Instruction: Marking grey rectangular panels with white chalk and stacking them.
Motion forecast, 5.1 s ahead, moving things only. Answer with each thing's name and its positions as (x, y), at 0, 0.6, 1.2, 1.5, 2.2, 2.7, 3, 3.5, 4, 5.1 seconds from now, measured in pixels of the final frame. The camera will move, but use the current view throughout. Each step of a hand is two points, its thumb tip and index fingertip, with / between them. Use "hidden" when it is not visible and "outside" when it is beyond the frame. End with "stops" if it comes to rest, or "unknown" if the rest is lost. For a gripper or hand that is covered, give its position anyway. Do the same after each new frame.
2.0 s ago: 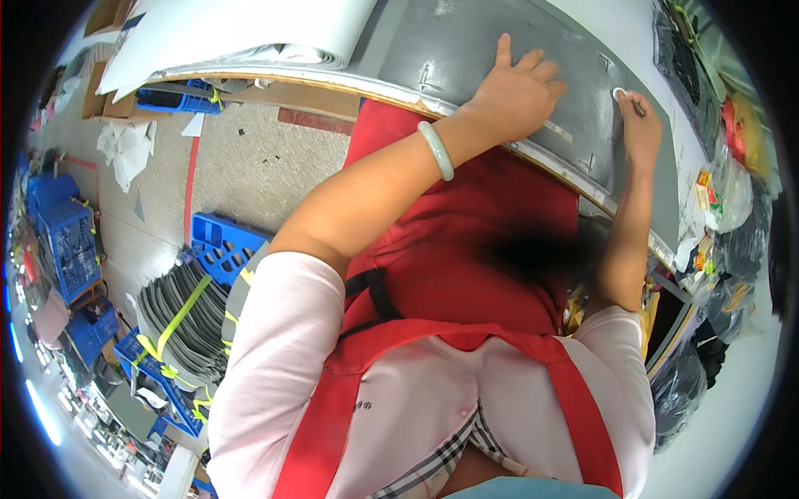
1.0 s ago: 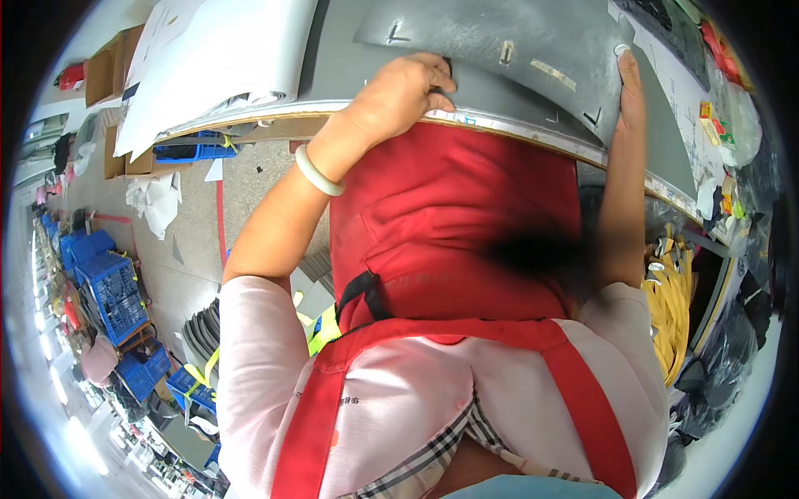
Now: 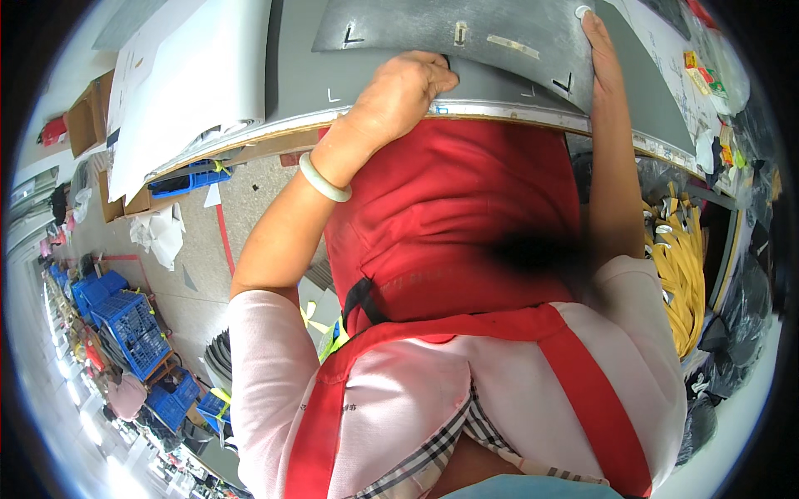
grey slotted marking template: (462, 17) (460, 21) (460, 22) (461, 23) (459, 23) (454, 24) (470, 15) (495, 15) outside (445, 27)
white chalk disc: (583, 12) (581, 12) (580, 13) (580, 12) (577, 11) (573, 12) (592, 15) (627, 47) (644, 45) (575, 21)
grey panel with white back: (487, 85) (485, 84) (485, 85) (485, 85) (483, 85) (482, 87) (534, 91) (669, 98) (321, 66) (205, 78)
left hand: (454, 88)/(452, 78) (453, 91)/(453, 84) (451, 94)/(453, 88) (447, 92)/(452, 85) (444, 93)/(446, 87) (431, 99)/(460, 80) (487, 95)/(520, 81) (556, 56)/(563, 38) outside (170, 96)/(164, 85)
right hand: (587, 18)/(575, 11) (582, 15)/(571, 9) (580, 14)/(570, 11) (580, 15)/(570, 10) (577, 14)/(567, 9) (576, 12)/(564, 8) (592, 17)/(580, 11) (630, 50)/(618, 41) (636, 47)/(629, 36) (577, 21)/(577, 23)

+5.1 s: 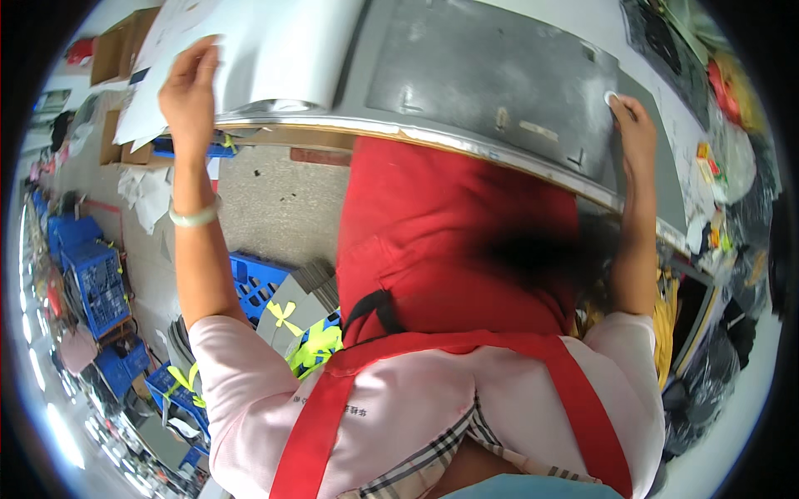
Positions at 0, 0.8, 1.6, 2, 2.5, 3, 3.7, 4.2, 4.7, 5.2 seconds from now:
grey slotted marking template: (499, 75) (481, 84) stops
white chalk disc: (611, 99) (590, 92) (585, 92) (586, 93) (587, 93) (584, 120) (572, 153) (588, 105) (564, 47) (574, 50)
left hand: (218, 55)/(216, 41) (402, 130)/(394, 118) (396, 129)/(393, 117) (396, 128)/(391, 116) (463, 131)/(461, 118) (512, 110)/(515, 101) unknown
right hand: (613, 99)/(612, 100) (591, 92)/(591, 94) (588, 94)/(591, 100) (588, 94)/(592, 100) (585, 92)/(589, 94) (587, 120)/(583, 119) (570, 156)/(574, 152) (587, 108)/(585, 101) (566, 47)/(573, 46) (576, 50)/(579, 53)

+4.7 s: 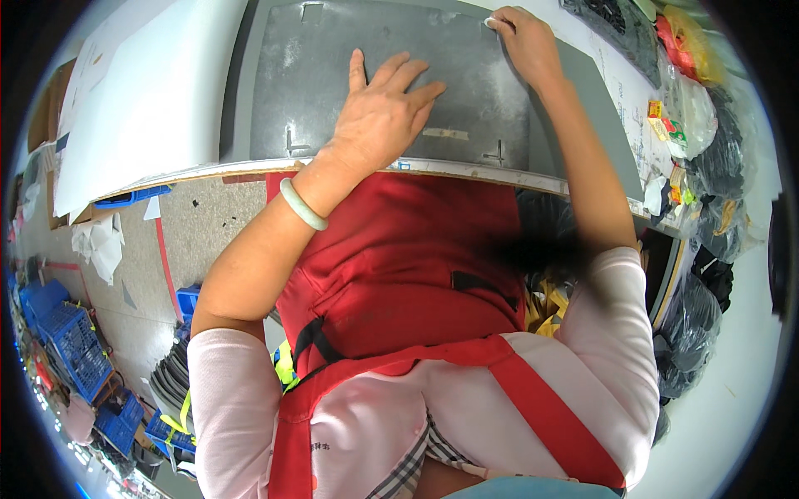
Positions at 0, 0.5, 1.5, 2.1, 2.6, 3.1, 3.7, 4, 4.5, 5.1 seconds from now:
grey slotted marking template: (392, 81) (392, 81) (392, 81) (392, 81) (392, 81) (392, 81) (392, 81) (397, 82) (413, 77) (438, 61)
white chalk disc: (489, 22) (502, 24) (327, 1) (320, 53) (309, 140) (305, 131) (526, 63) (523, 61) (625, 56) (601, 57)
grey panel with white back: (602, 125) (602, 125) (602, 125) (602, 125) (602, 125) (602, 125) (602, 125) (602, 125) (602, 125) (459, 142)
left hand: (426, 106)/(437, 88) (427, 103)/(439, 85) (437, 106)/(447, 81) (442, 105)/(442, 84) (443, 119)/(452, 81) (446, 108)/(454, 79) (431, 98)/(437, 79) (435, 101)/(447, 81) (425, 154)/(418, 133) (417, 145)/(430, 134)
right hand: (491, 22)/(500, 20) (504, 23)/(508, 25) outside (316, 43)/(328, 44) (302, 133)/(310, 126) (309, 129)/(319, 121) (529, 61)/(531, 64) (527, 61)/(521, 58) (621, 63)/(617, 51) (601, 67)/(593, 56)

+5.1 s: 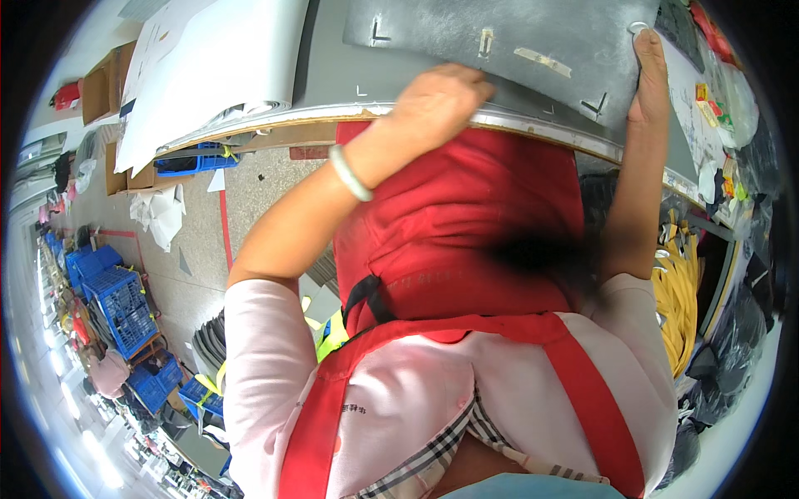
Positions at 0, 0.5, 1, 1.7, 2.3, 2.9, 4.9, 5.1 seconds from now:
grey slotted marking template: (493, 27) (477, 27) (514, 21) (472, 40) (453, 52) stops
white chalk disc: (639, 29) (626, 44) (626, 67) (589, 40) (565, 40) (569, 41) (545, 112) (561, 109)
grey panel with white back: (518, 100) (668, 110) (309, 13) (242, 54) stops
left hand: (480, 103)/(492, 94) (552, 64)/(561, 50) (161, 26)/(165, 22) (172, 88)/(158, 84) (379, 105)/(372, 86) (379, 103)/(379, 91) (498, 71)/(502, 52) (499, 70)/(503, 51)
right hand: (640, 38)/(632, 29) (624, 47)/(617, 38) (627, 69)/(617, 60) (587, 38)/(578, 34) (568, 39)/(569, 43) (571, 42)/(575, 50) (551, 112)/(553, 108) (558, 114)/(562, 113)

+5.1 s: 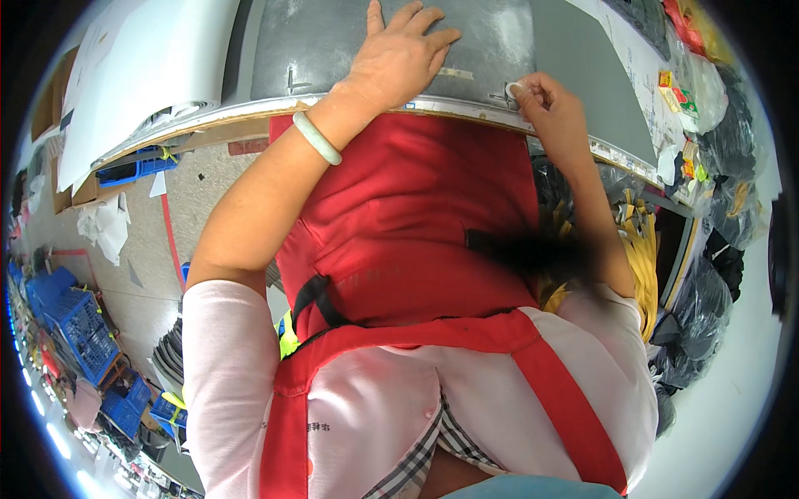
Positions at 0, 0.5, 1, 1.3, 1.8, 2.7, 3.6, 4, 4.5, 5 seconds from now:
white chalk disc: (513, 90) (514, 31) outside outside outside outside (294, 70) (311, 66) (303, 69) (309, 75)
left hand: (446, 51)/(452, 30) (442, 50)/(455, 32) (442, 57)/(455, 37) (442, 52)/(455, 36) (445, 57)/(454, 37) (455, 57)/(454, 41) (402, 22)/(429, 4) (455, 57)/(461, 39) (462, 60)/(462, 37) (453, 51)/(456, 32)
right hand: (510, 95)/(514, 94) (513, 35)/(513, 33) outside outside outside outside (328, 76)/(294, 71) (312, 68)/(313, 59) (304, 64)/(315, 62) (314, 78)/(313, 71)

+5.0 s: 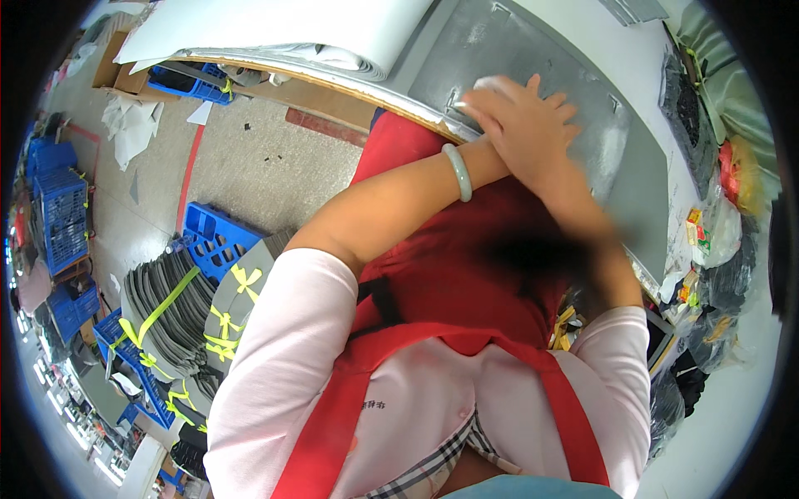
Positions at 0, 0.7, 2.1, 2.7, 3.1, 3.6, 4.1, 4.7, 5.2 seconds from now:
grey slotted marking template: (522, 94) (522, 94) (522, 94) (522, 94) (525, 97) (529, 98) (570, 95) (563, 99) (550, 100)
white chalk disc: (467, 104) (510, 196) (505, 215) (629, 156) (618, 141) (637, 140) (650, 142) (668, 144) (662, 142)
grey panel with white back: (643, 187) (643, 187) (643, 187) (643, 187) (643, 187) (643, 187) (643, 187) (536, 149) (533, 155)
left hand: (563, 141)/(571, 127) (476, 219)/(500, 194) (477, 235)/(481, 211) (481, 156)/(494, 135) (478, 150)/(494, 130) (474, 149)/(493, 130) (519, 156)/(530, 139) (512, 146)/(514, 134) (514, 146)/(515, 135)
right hand: (472, 110)/(471, 102) (496, 202)/(498, 205) (481, 210)/(485, 217) (634, 154)/(629, 149) (632, 145)/(621, 138) (644, 142)/(634, 134) (695, 156)/(689, 142) (674, 149)/(661, 128) (668, 148)/(654, 124)

